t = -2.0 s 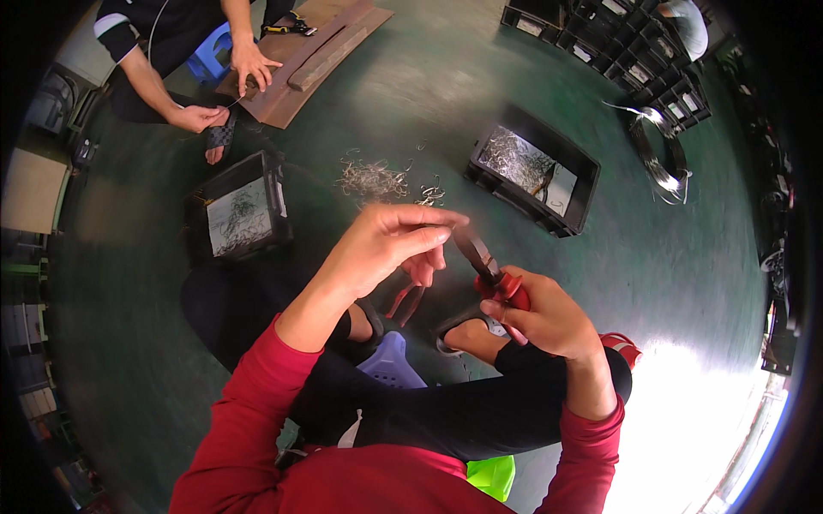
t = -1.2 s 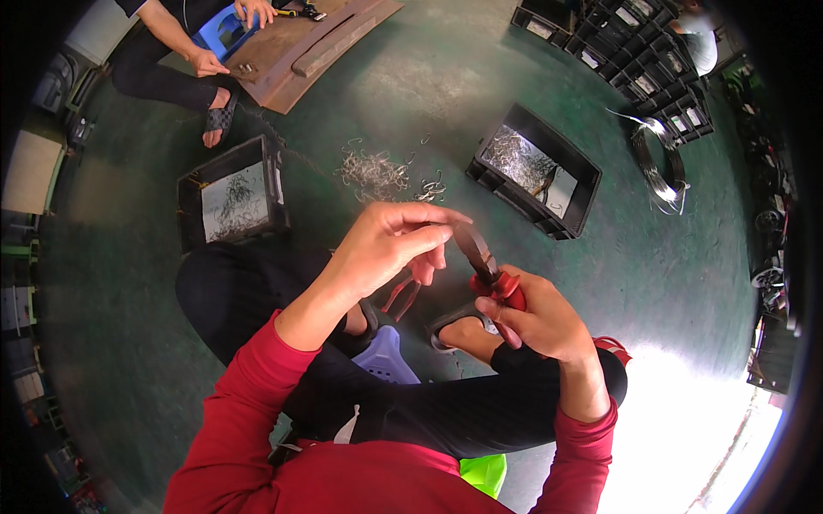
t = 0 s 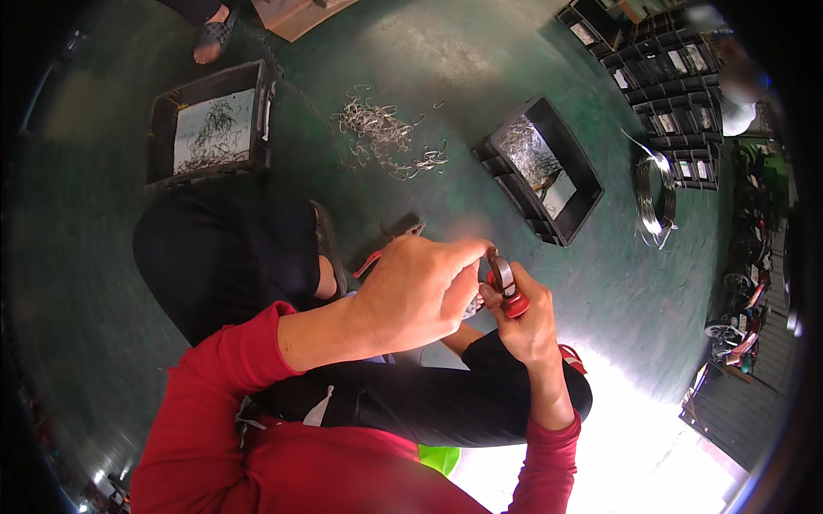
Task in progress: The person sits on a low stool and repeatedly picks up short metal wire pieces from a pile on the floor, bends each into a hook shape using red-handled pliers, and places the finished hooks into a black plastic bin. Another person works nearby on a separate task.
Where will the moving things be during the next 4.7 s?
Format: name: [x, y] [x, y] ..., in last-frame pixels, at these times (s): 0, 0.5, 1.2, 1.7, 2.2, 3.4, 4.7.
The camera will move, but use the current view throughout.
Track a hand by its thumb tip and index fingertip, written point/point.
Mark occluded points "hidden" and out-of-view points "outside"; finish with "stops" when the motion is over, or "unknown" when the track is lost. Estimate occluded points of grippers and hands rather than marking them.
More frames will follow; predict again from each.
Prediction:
red-handled cutting pliers: [508, 289] [507, 287] [483, 300] [494, 298] [493, 287] [496, 289] [514, 281]
short metal wire hook: [489, 248] [490, 251] [481, 206] [483, 229] [482, 220] [472, 244] [482, 225]
left hand: [466, 268]/[488, 251] [467, 269]/[486, 252] [469, 207]/[486, 197] [473, 220]/[495, 203] [467, 231]/[477, 220] [459, 250]/[479, 246] [466, 229]/[463, 232]
right hand: [481, 289]/[495, 286] [485, 285]/[500, 274] [473, 319]/[438, 310] [475, 313]/[449, 315] [471, 309]/[478, 299] [496, 297]/[510, 286] [500, 300]/[516, 282]

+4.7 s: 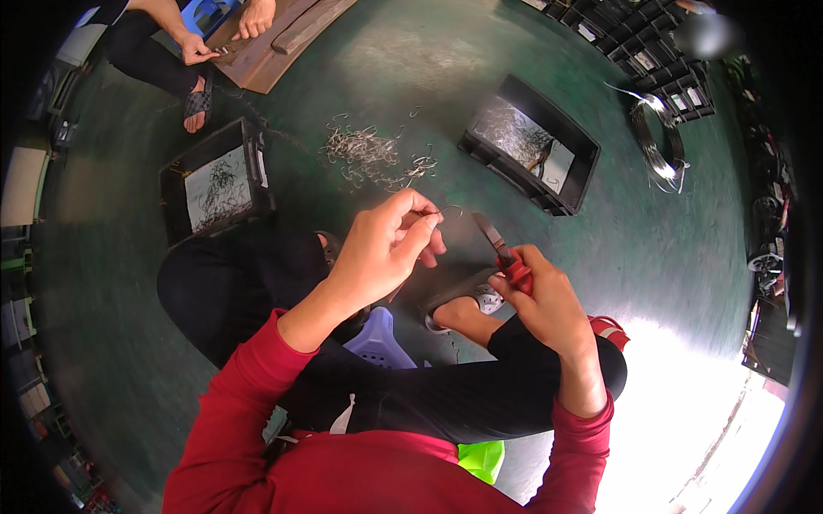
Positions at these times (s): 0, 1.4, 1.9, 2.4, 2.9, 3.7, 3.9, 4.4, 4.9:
red-handled cutting pliers: [507, 258] [589, 269] [574, 262] [528, 261] [462, 275] [486, 265] [488, 261] [491, 260] [495, 257]
short metal wire hook: hidden hidden hidden [467, 173] [415, 182] [433, 212] [435, 218] [438, 226] [445, 220]
left hand: [433, 218]/[434, 222] [421, 173]/[420, 168] [417, 170]/[419, 166] [467, 180]/[479, 185] [411, 187]/[416, 178] [420, 215]/[446, 215] [422, 226]/[442, 218] [422, 231]/[437, 232] [431, 225]/[447, 218]
right hand: [496, 279]/[510, 259] [579, 277]/[594, 258] [571, 273]/[586, 255] [513, 284]/[521, 270] [445, 299]/[436, 294] [472, 284]/[480, 269] [482, 281]/[490, 268] [507, 277]/[504, 255] [501, 275]/[509, 253]

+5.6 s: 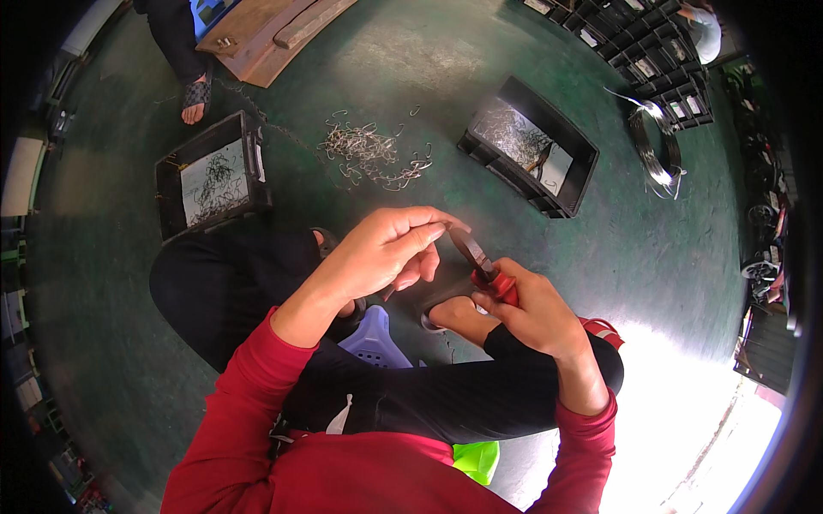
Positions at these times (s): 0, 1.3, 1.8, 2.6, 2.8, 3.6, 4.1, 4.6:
red-handled cutting pliers: [489, 274] [509, 276] [509, 282] [509, 283] [507, 283] [512, 264] [479, 278] [492, 270]
short metal wire hook: [447, 225] [467, 232] [468, 239] [468, 242] [469, 241] [437, 201] [449, 207] [455, 221]
left hand: [435, 228]/[461, 233] [445, 248]/[462, 245] [445, 257]/[468, 245] [449, 254]/[468, 244] [451, 254]/[468, 242] [432, 204]/[444, 197] [436, 210]/[450, 193] [444, 228]/[454, 220]
right hand: [478, 299]/[484, 282] [486, 284]/[497, 277] [487, 294]/[495, 283] [483, 286]/[498, 281] [481, 283]/[500, 279] [492, 289]/[490, 276] [461, 296]/[445, 299] [475, 291]/[484, 279]

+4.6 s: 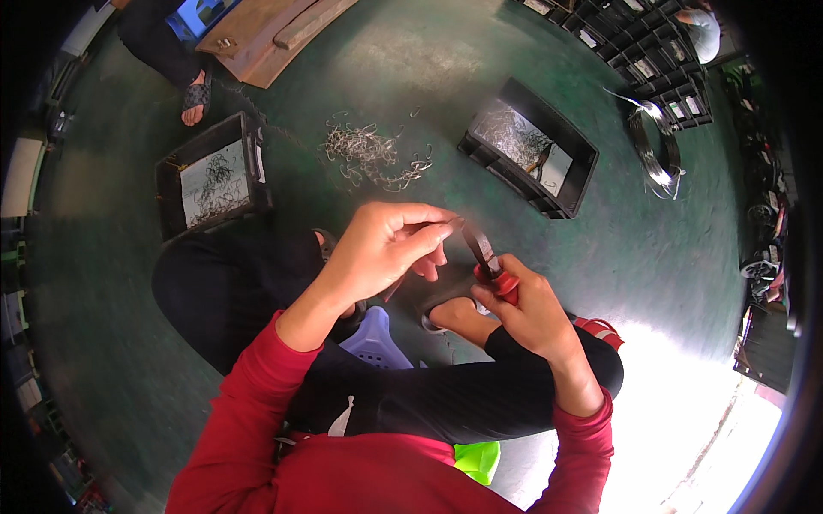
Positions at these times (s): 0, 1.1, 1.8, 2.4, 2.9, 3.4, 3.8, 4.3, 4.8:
red-handled cutting pliers: [492, 271] [502, 276] [496, 270] [533, 299] [520, 292] [576, 242] [586, 234] [569, 248] [498, 274]
short metal wire hook: hidden hidden hidden hidden hidden [505, 145] [539, 224] [512, 235] [477, 206]
left hand: [445, 230]/[455, 222] [449, 246]/[470, 234] [453, 236]/[470, 222] [505, 143]/[497, 126] [403, 123]/[398, 117] [485, 146]/[486, 145] [523, 210]/[534, 203] [501, 234]/[502, 236] [451, 217]/[469, 196]
right hand: [476, 292]/[485, 280] [478, 280]/[492, 274] [478, 284]/[489, 269] [539, 316]/[547, 288] [533, 296]/[538, 279] [548, 245]/[557, 239] [550, 238]/[564, 228] [539, 253]/[550, 245] [484, 302]/[495, 296]

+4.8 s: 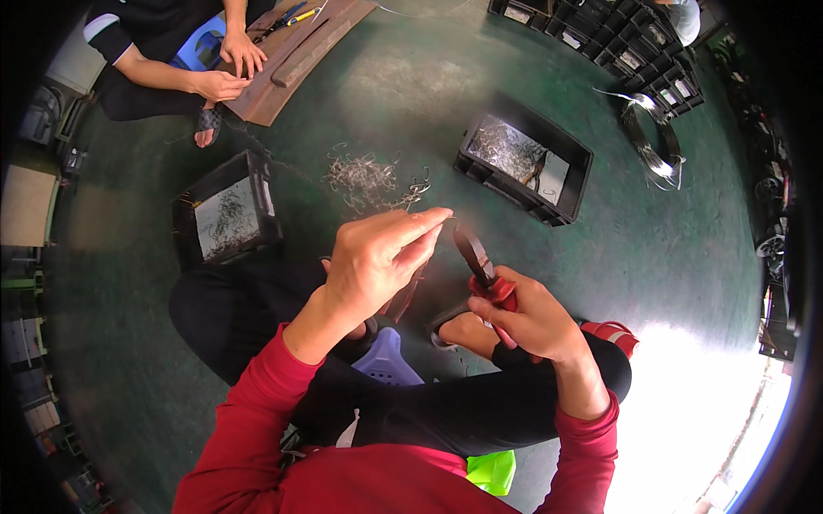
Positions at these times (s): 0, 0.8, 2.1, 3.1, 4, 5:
short metal wire hook: [453, 218] [452, 228] [448, 243] [451, 240] [448, 250] [433, 231]
left hand: [431, 231]/[443, 210] [424, 235]/[448, 216] [429, 253]/[442, 241] [436, 246]/[460, 243] [436, 259]/[444, 257] [427, 231]/[441, 232]
right hand: [474, 310]/[488, 304] [471, 304]/[477, 294] [494, 294]/[503, 280] [484, 302]/[491, 284] [483, 295]/[494, 285] [472, 304]/[474, 291]

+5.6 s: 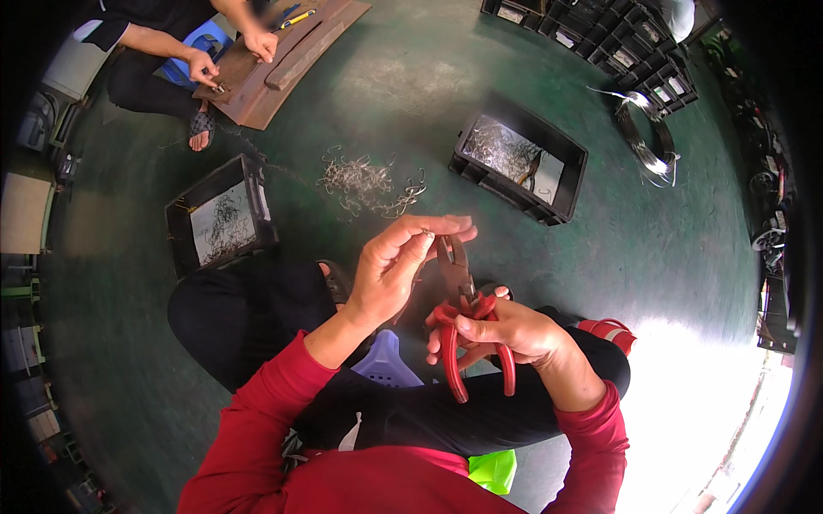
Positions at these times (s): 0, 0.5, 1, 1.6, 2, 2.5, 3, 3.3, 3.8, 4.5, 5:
red-handled cutting pliers: [465, 302] [487, 274] [479, 278] [482, 279] [489, 278] [492, 280] [494, 273] [496, 269] [489, 285] stops
short metal wire hook: [438, 236] [444, 224] [443, 216] [447, 219] [447, 228] [444, 242] [446, 244] [445, 245] [437, 237] [445, 245] [442, 247]
left hand: [427, 234]/[456, 221] [425, 229]/[439, 232] [426, 228]/[434, 228] [430, 233]/[436, 229] [433, 241]/[442, 229] [433, 251]/[458, 240] [434, 252]/[460, 241] [432, 254]/[458, 243] [426, 241]/[453, 237] [435, 251]/[461, 242] [440, 252]/[446, 220]
right hand: [457, 319]/[432, 324] [475, 290]/[488, 273] [461, 304]/[472, 289] [464, 303]/[477, 291] [471, 296]/[486, 291] [491, 298]/[499, 278] [502, 287]/[507, 264] [507, 281]/[510, 259] [481, 307]/[485, 289] [473, 307]/[484, 296] [469, 298]/[477, 296]

